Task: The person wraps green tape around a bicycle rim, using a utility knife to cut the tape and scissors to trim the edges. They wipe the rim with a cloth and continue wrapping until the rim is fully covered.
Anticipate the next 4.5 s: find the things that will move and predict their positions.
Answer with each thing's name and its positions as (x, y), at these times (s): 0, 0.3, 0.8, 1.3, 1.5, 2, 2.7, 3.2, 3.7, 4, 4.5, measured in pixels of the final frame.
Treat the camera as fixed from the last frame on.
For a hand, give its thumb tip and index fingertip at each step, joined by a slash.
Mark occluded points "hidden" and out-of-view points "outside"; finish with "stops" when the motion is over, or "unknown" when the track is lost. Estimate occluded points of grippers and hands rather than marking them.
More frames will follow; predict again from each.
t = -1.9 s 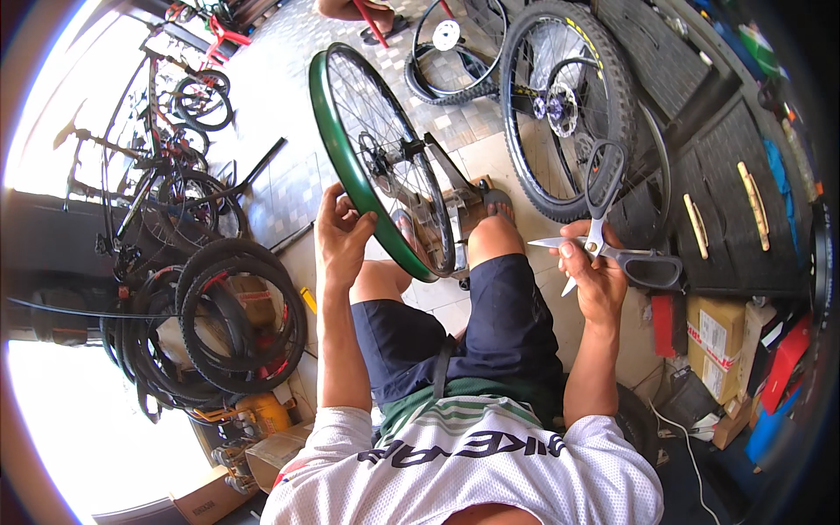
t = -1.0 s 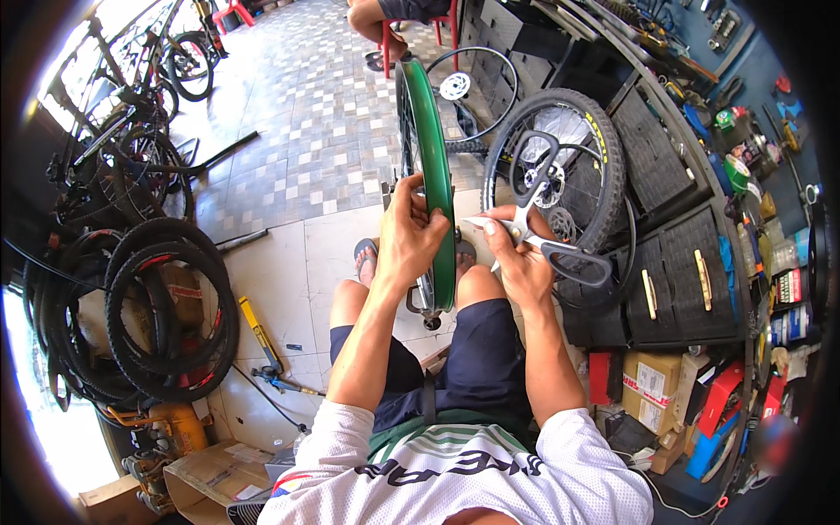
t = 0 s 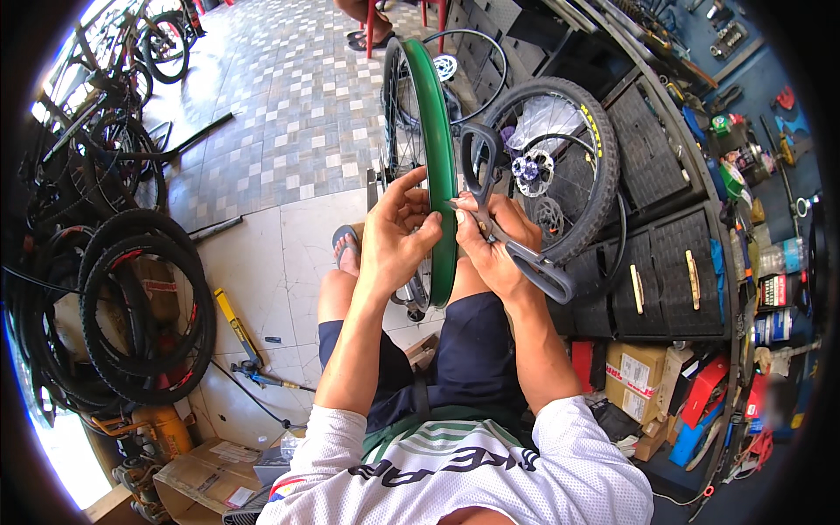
bicycle wheel with green rim tape: (423, 168) (422, 168) (420, 166) (429, 168) (413, 174) (391, 171) stops
gray-handled scissors: (493, 226) (491, 228) (477, 230) (589, 240) (626, 284) (727, 428) (751, 446) hidden hidden hidden hidden
left hand: (440, 216)/(423, 170) (438, 218)/(426, 172) (437, 221)/(426, 174) (436, 217)/(425, 174) (417, 199)/(405, 165) (373, 169)/(356, 153) (363, 141)/(339, 127) unknown
right hand: (462, 214)/(469, 205) (461, 217)/(468, 207) (455, 218)/(466, 213) (551, 224)/(547, 215) (611, 261)/(590, 261) (718, 430)/(716, 431) (747, 459)/(745, 459) (730, 435)/(736, 434) (722, 440)/(720, 441) (716, 444)/(718, 436) (706, 451)/(716, 437)

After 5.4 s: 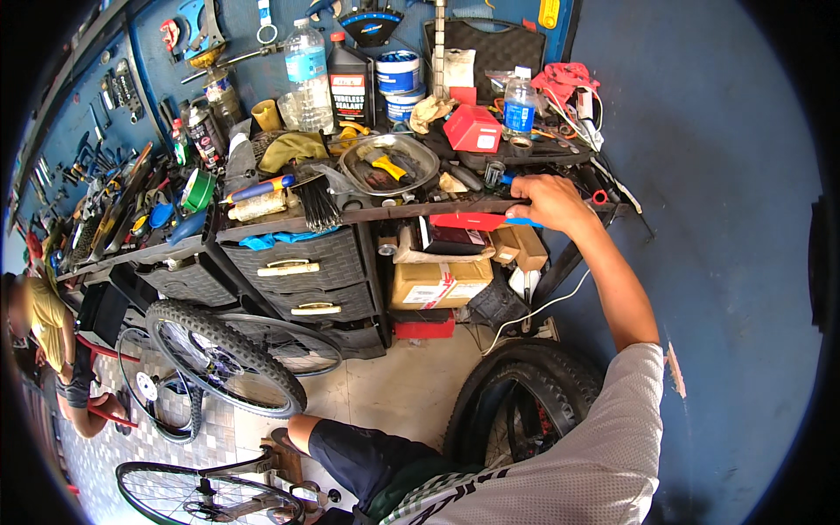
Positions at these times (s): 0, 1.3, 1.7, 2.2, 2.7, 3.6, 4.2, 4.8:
black tubeless valve stem: hidden hidden (538, 196) hidden hidden outside outside outside
right hand: (515, 214)/(522, 194) (553, 188)/(553, 182) (541, 201)/(542, 195) (504, 211)/(508, 210) outside outside outside outside

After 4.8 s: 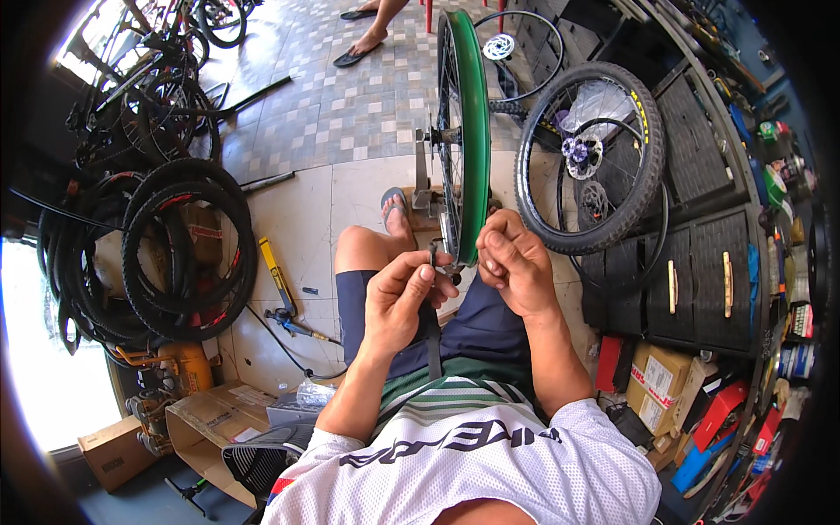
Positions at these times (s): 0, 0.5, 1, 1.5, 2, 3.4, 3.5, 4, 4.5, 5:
black tubeless valve stem: (433, 257) (443, 274) (441, 266) (466, 266) (460, 268) (461, 259) (462, 258) (520, 128) (484, 71) (480, 80)
left hand: (426, 267)/(443, 259) (435, 275)/(442, 268) (444, 278)/(440, 255) (441, 280)/(434, 260) (429, 269)/(424, 275) (423, 228)/(425, 243) (411, 220)/(412, 243) (447, 180)/(426, 144) (487, 137)/(478, 124) (490, 145)/(480, 132)
right hand: (493, 241)/(484, 240) (464, 290)/(456, 255) (454, 276)/(456, 258) (482, 277)/(490, 258) (472, 278)/(475, 260) (481, 264)/(478, 254) (481, 259)/(486, 249) (541, 136)/(545, 122) (494, 66)/(499, 58) (492, 77)/(496, 67)

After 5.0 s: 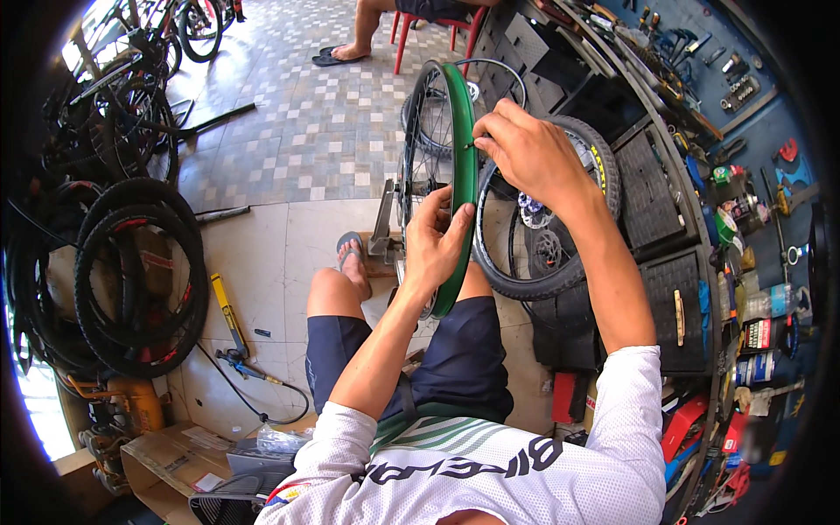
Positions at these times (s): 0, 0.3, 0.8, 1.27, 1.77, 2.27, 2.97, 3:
black tubeless valve stem: (471, 144) (471, 149) hidden hidden hidden (473, 191) hidden hidden
left hand: (470, 207)/(460, 192) (469, 212)/(460, 196) (470, 218)/(460, 199) (471, 222)/(461, 202) (470, 226)/(461, 205) (473, 212)/(462, 186) (480, 225)/(472, 209) (481, 224)/(472, 208)
right hand: (484, 143)/(487, 133) (482, 145)/(489, 139) (475, 154)/(487, 152) (476, 157)/(486, 157) (473, 163)/(486, 164) (483, 195)/(491, 192) (485, 213)/(486, 204) (484, 211)/(487, 202)

